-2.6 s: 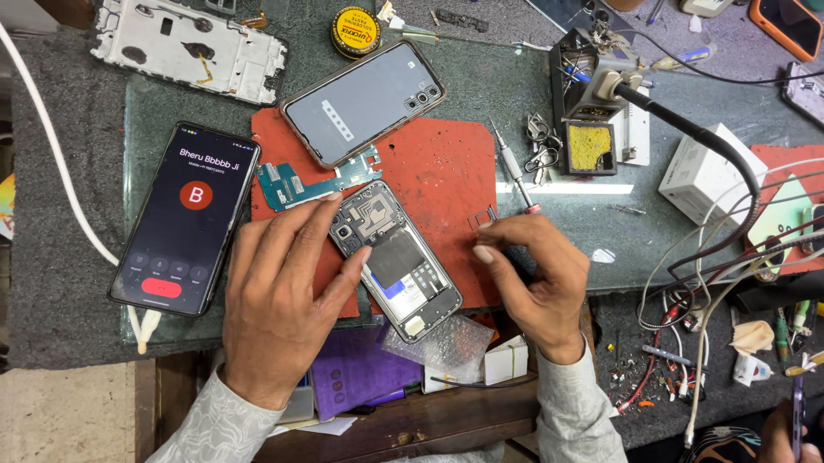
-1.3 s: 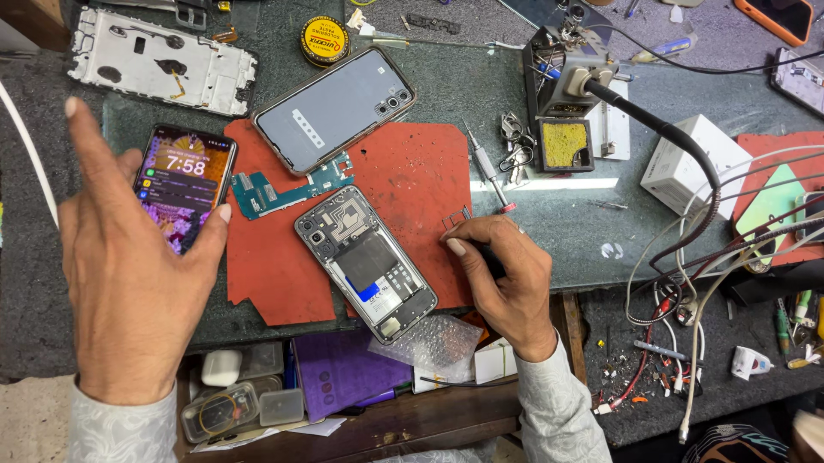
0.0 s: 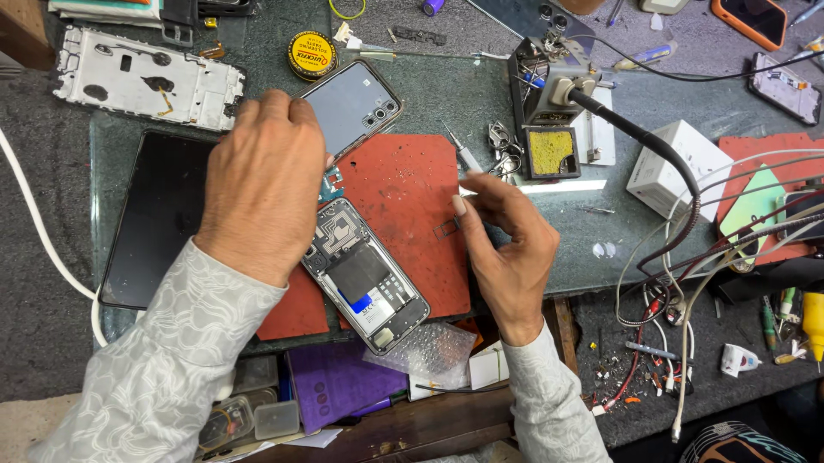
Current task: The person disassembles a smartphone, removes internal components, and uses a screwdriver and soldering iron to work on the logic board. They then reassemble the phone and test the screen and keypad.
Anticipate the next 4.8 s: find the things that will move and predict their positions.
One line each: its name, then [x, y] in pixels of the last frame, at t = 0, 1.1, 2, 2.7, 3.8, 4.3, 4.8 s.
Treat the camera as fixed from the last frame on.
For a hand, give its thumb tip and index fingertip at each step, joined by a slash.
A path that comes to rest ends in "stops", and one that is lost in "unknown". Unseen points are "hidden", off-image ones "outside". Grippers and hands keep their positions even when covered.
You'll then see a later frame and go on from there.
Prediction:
dark grey phone back cover: [345, 109] [339, 116] [358, 190] [335, 395] [354, 271] stops
clear phone case: [337, 113] [332, 120] [321, 132] stops
left hand: [313, 159]/[295, 121] [328, 153]/[283, 87] [322, 225]/[324, 201] [266, 383]/[338, 324] [316, 320]/[305, 264] [311, 321]/[301, 261] [314, 328]/[305, 274]
right hand: [461, 202]/[471, 176] [467, 201]/[474, 172] [497, 231]/[484, 224] [373, 441]/[398, 369] [355, 340]/[371, 289] [351, 340]/[368, 289] [343, 352]/[364, 287]

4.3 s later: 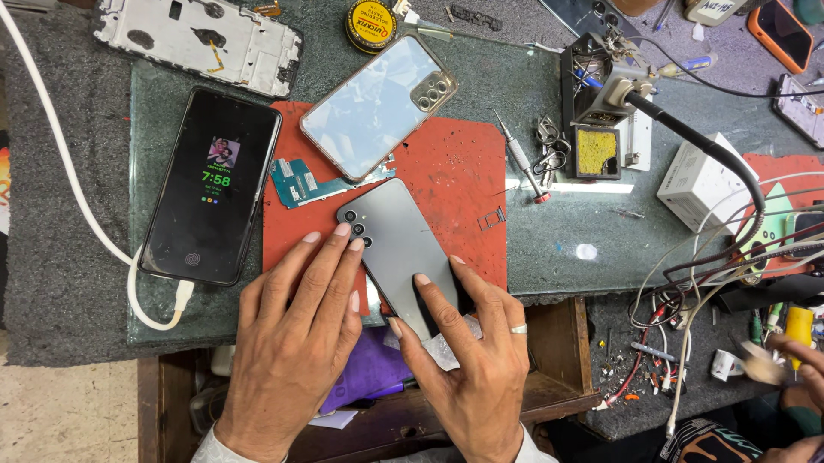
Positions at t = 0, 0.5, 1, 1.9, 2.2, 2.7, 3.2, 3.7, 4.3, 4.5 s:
opened smartphone with black screen: [402, 260] [402, 260] [402, 260] [402, 260] [402, 260] [402, 260] [404, 259] [444, 267] [396, 333] [400, 340]
left hand: [357, 304]/[354, 242] [359, 312]/[355, 256] [351, 317]/[357, 261] [410, 305]/[421, 243] [420, 300]/[437, 231] [419, 303]/[443, 235] [420, 307]/[442, 240] [406, 291]/[425, 245] [382, 328]/[386, 316] [393, 325]/[395, 315]
right hand: [399, 327]/[423, 277] [390, 339]/[420, 274] [394, 338]/[418, 277] [404, 338]/[430, 278] [410, 337]/[436, 282] [439, 326]/[433, 289] [436, 329]/[427, 310] [514, 324]/[502, 303] [494, 227]/[528, 215] [491, 223]/[528, 215]

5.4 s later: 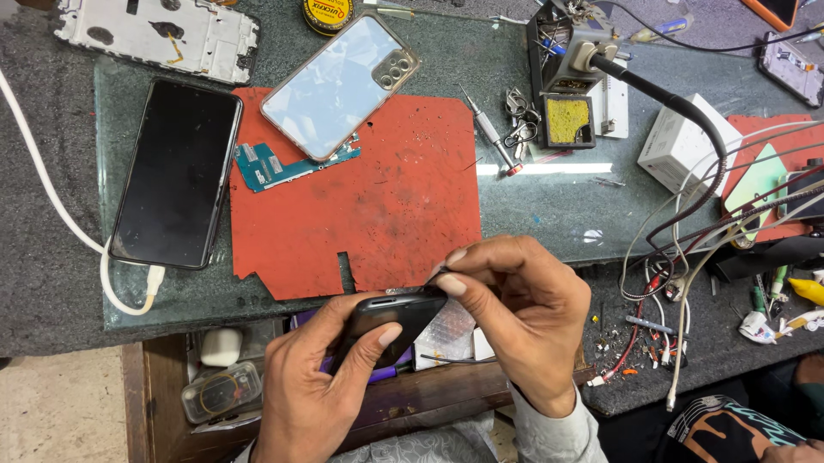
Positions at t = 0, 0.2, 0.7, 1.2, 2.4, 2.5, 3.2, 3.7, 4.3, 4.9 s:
opened smartphone with black screen: [389, 327] [388, 335] [392, 351] [364, 314] [399, 338] [396, 340] [388, 354] [387, 410] [390, 426] [389, 427]
small SIM card tray: [435, 273] [417, 286] [438, 294] [460, 276] [411, 286] [406, 289] hidden hidden hidden hidden
left hand: [392, 327]/[384, 310] [399, 338]/[394, 305] [398, 336]/[392, 318] [342, 268]/[356, 249] [408, 336]/[407, 313] [409, 337]/[408, 314] [386, 317]/[369, 254] [382, 383]/[376, 336] [393, 403]/[387, 355] [392, 408]/[383, 358]
right hand: [451, 279]/[462, 260] [434, 293]/[443, 277] [445, 293]/[450, 279] [471, 256]/[466, 248] [432, 289]/[434, 275] [427, 297]/[428, 284] [438, 312]/[436, 266] [424, 370]/[419, 344] [423, 385]/[427, 367] [423, 385]/[427, 367]

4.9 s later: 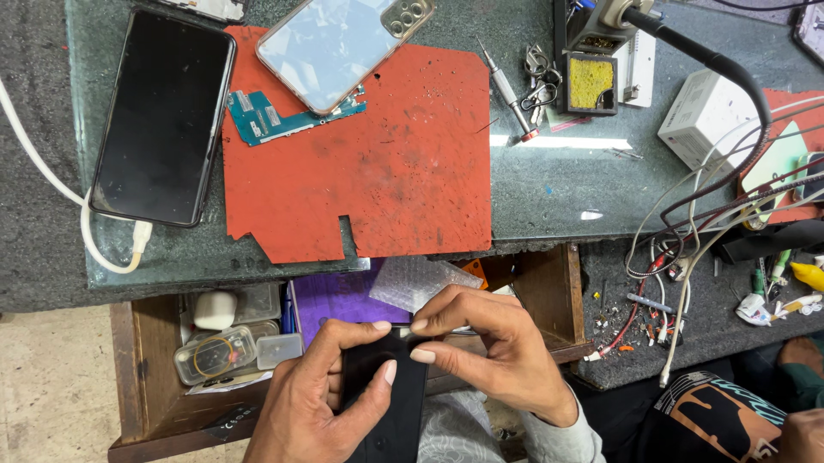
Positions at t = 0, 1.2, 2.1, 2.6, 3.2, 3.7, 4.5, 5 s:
opened smartphone with black screen: [385, 396] [401, 176] [389, 189] stops
left hand: [388, 377]/[381, 327] [404, 219]/[379, 136] [362, 246]/[332, 122] [359, 248]/[321, 114] [359, 245]/[326, 123] [357, 244]/[332, 122] [354, 243]/[342, 145] [348, 253]/[330, 135]
right hand: [422, 355]/[426, 337] [473, 218]/[484, 187] [444, 234]/[471, 146] [441, 229]/[460, 138] [438, 234]/[462, 144] [436, 236]/[464, 149] [436, 236]/[446, 138] [447, 238]/[441, 141]

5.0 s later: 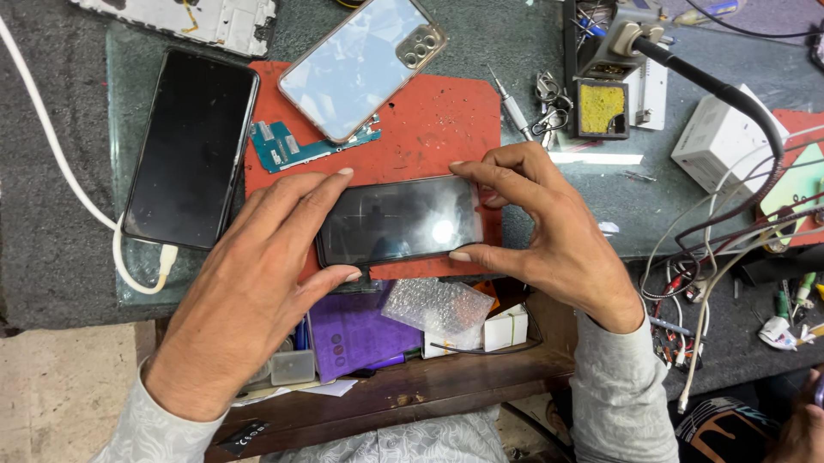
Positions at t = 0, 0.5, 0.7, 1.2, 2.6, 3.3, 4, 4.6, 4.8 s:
left hand: [362, 281]/[346, 170] [357, 285]/[338, 167] [354, 286]/[332, 168] [338, 293]/[318, 167] [339, 281]/[312, 167] [330, 279]/[316, 178] [323, 287]/[307, 198] [329, 289]/[313, 194] [330, 289]/[313, 193]

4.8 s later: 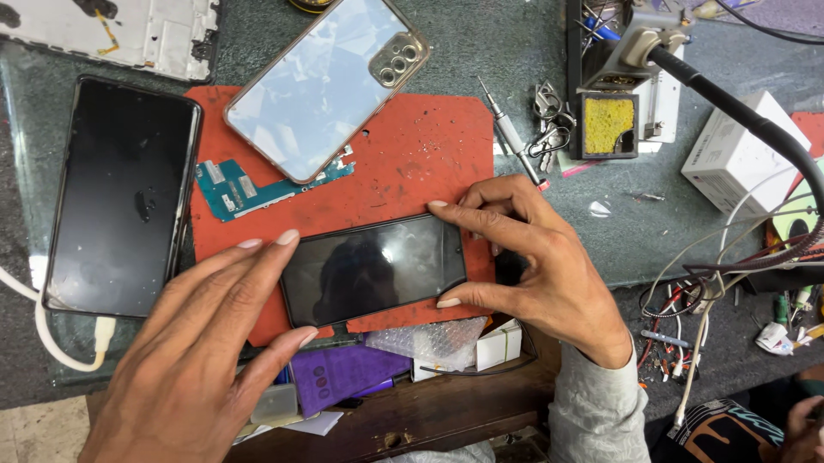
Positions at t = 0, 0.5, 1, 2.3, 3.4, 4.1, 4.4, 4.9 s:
opened smartphone with black screen: [372, 270] [370, 274] [371, 275] [364, 290] stops
left hand: [300, 349]/[276, 244] [298, 349]/[277, 244] [301, 350]/[280, 244] [304, 358]/[218, 221] [297, 353]/[223, 213] [292, 355]/[214, 211] stops
right hand: [441, 313]/[433, 212] [437, 315]/[431, 216] [436, 311]/[428, 218] [353, 370]/[324, 334] [324, 375]/[287, 333] [295, 341]/[275, 280] [316, 312]/[296, 259] [339, 369]/[312, 321]

